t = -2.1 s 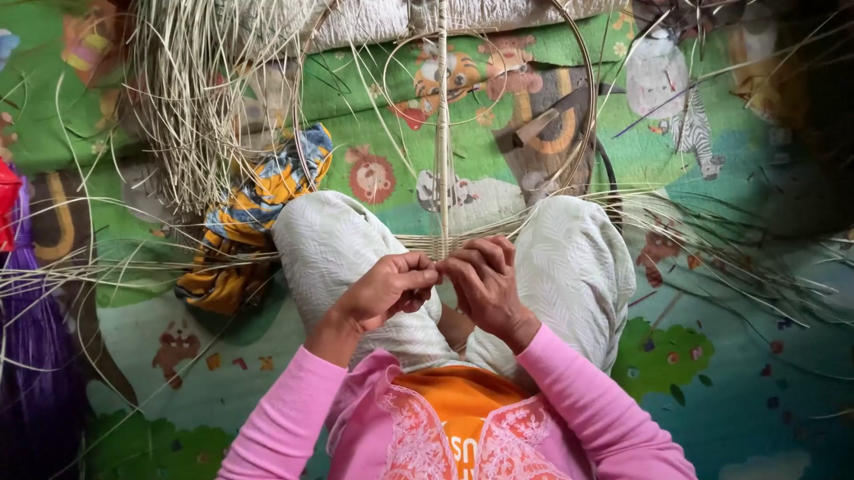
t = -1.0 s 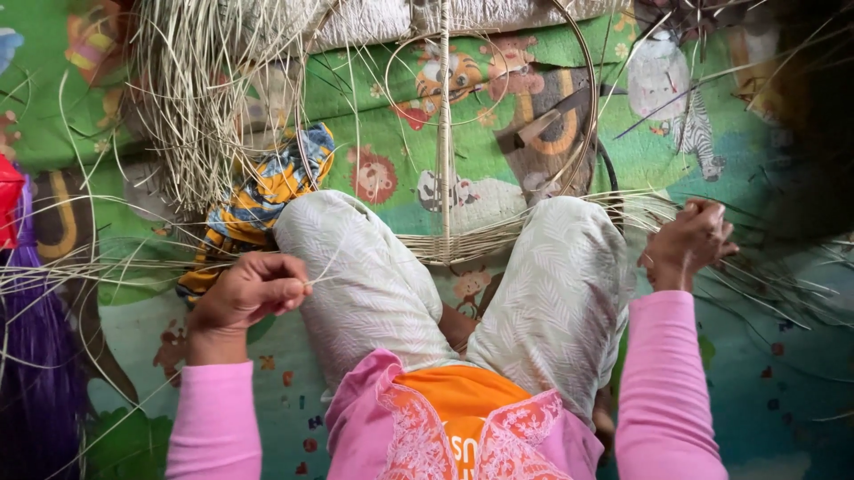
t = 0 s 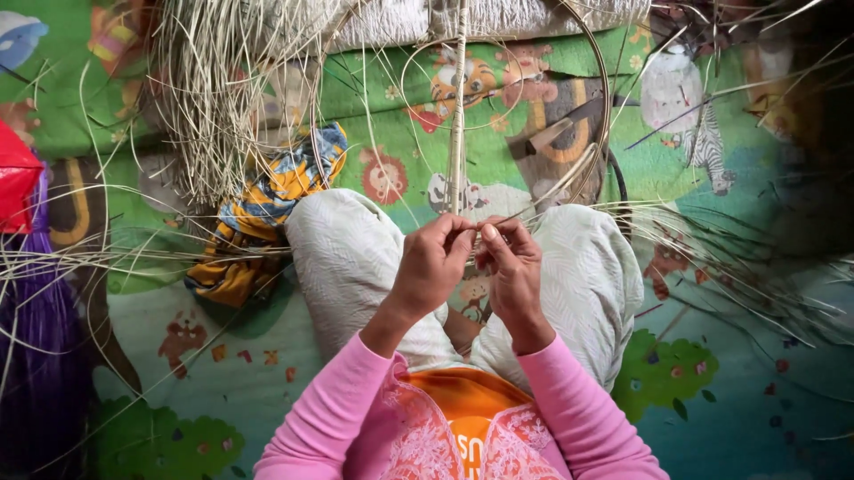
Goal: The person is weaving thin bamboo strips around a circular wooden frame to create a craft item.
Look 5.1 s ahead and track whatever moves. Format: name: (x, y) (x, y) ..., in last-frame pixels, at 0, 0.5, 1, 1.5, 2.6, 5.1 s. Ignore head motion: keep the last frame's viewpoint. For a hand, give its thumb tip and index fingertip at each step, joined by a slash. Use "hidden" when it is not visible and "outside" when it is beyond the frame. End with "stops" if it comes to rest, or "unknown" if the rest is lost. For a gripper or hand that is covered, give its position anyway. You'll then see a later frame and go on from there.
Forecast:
thin pale bamboo strip: (480, 229) (474, 220) (488, 221) (499, 229) (519, 219) hidden
left hand: (474, 233)/(477, 233) (389, 207)/(388, 215) (256, 203)/(261, 200) (500, 230)/(500, 216) (413, 200)/(404, 199) (44, 121)/outside
right hand: (492, 226)/(487, 230) (612, 212)/(610, 221) (770, 235)/(765, 243) (514, 216)/(513, 227) (688, 208)/(674, 189) (817, 256)/(806, 252)

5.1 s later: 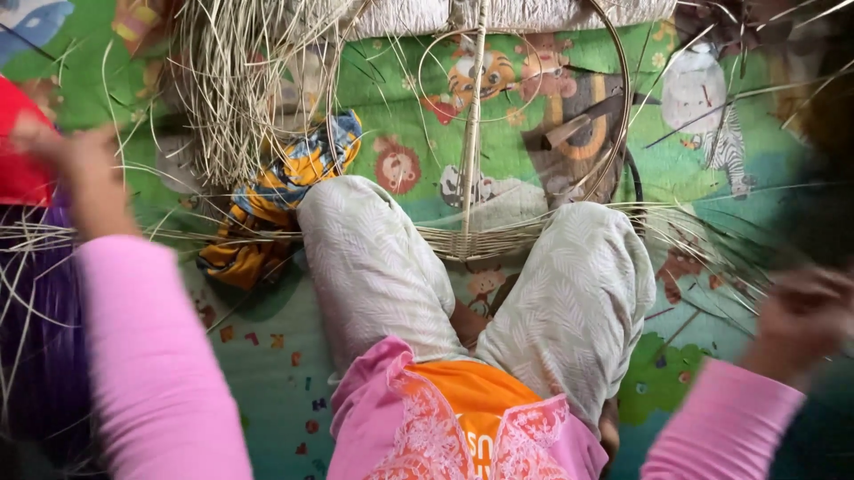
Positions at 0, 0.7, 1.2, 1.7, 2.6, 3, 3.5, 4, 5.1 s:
thin pale bamboo strip: hidden (545, 247) (596, 218) (542, 195) (478, 198) (478, 198) (483, 192) (481, 196) (467, 190)
left hand: (76, 102)/(34, 107) (525, 244)/(519, 249) (290, 143)/(294, 146) (361, 164)/(365, 163) (447, 194)/(451, 192) (462, 192)/(460, 197) (461, 185)/(454, 205) (458, 185)/(456, 203) (456, 190)/(452, 192)
right hand: (847, 264)/(836, 260) (584, 228)/(590, 244) unknown

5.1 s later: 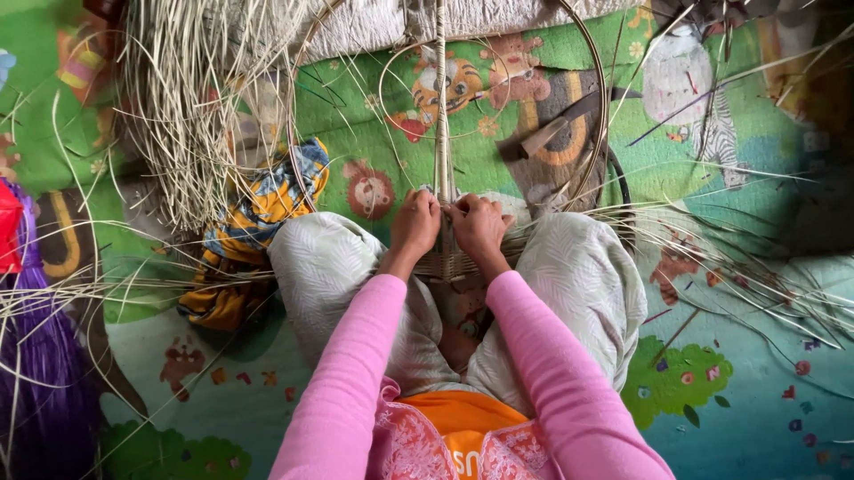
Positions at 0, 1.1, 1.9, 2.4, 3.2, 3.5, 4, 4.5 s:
thin pale bamboo strip: (447, 205) (431, 215) (432, 204) (430, 218) (429, 205) (439, 199) (448, 198) (450, 238)
left hand: (435, 207)/(431, 209) (98, 219)/(112, 211) (341, 193)/(345, 189) (94, 190)/(93, 188) (332, 192)/(330, 186) (285, 202)/(287, 207) (273, 213)/(279, 218) (190, 283)/(190, 285)
right hand: (448, 208)/(458, 209) (471, 210)/(476, 216) (469, 212)/(480, 219) (468, 220)/(477, 227) (472, 212)/(482, 215) (521, 185)/(532, 184) (604, 172)/(609, 181) (513, 215)/(519, 222)

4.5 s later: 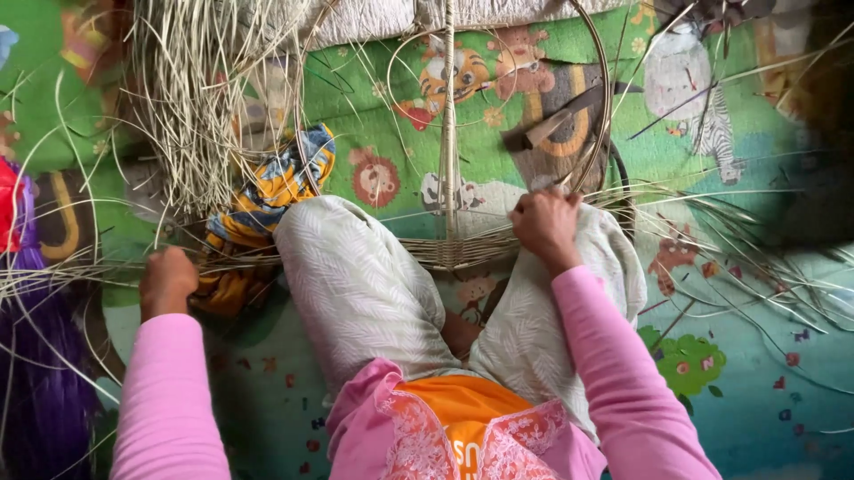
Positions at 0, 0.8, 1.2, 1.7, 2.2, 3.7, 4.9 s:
left hand: (185, 271)/(184, 274) (191, 277)/(190, 278) (173, 256)/(161, 257) (348, 161)/(334, 145) (440, 213)/(433, 196) (429, 215)/(426, 206) (242, 150)/(232, 138)
right hand: (516, 209)/(522, 216) (523, 215)/(523, 221) (521, 211)/(521, 216) (500, 171)/(505, 157) (461, 216)/(462, 193) (464, 226)/(468, 206) (492, 185)/(495, 197)

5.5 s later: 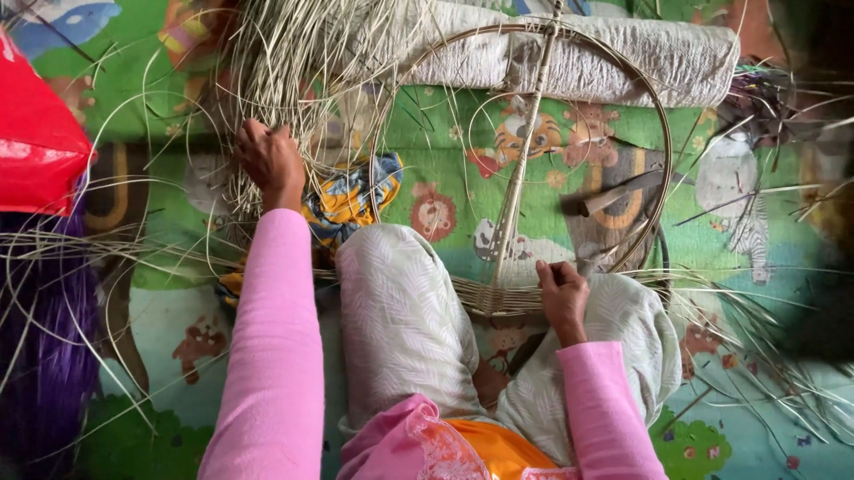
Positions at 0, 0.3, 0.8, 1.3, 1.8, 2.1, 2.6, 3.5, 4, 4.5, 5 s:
thin pale bamboo strip: (256, 127) (253, 126) (408, 248) (420, 274) (537, 318) (539, 316) (550, 299) (533, 327) (503, 282) (383, 198) (555, 310)
left hand: (280, 132)/(285, 134) (278, 128)/(283, 136) (407, 273)/(399, 272) (14, 224)/(11, 226) (504, 312)/(505, 318) (514, 324)/(516, 327) (480, 299)/(483, 297) (520, 360)/(521, 367) (222, 315)/(236, 323) unknown
right hand: (541, 262)/(542, 273) (538, 264)/(540, 273) (421, 291)/(415, 254) (659, 304)/(657, 302) (517, 314)/(520, 310) (530, 301)/(530, 296) (612, 314)/(682, 286) (551, 297)/(546, 296) (660, 288)/(653, 287) (711, 307)/(711, 311) (589, 292)/(572, 288)

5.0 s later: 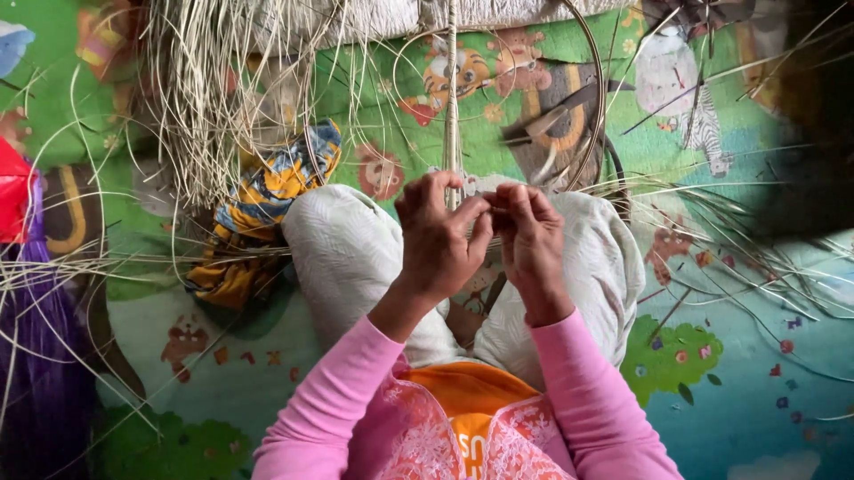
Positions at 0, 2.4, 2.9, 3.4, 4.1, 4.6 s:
thin pale bamboo strip: (491, 208) (501, 207) (540, 223) (463, 196) (459, 204) (461, 204)
left hand: (486, 213)/(481, 213) (241, 172)/(233, 182) (315, 173)/(312, 180) (463, 197)/(453, 202) (430, 198)/(435, 202) (443, 201)/(441, 202)
right hand: (523, 187)/(508, 188) (828, 253)/(847, 260) (825, 170)/(832, 155) (470, 206)/(465, 199) (487, 204)/(495, 209) (481, 206)/(486, 210)

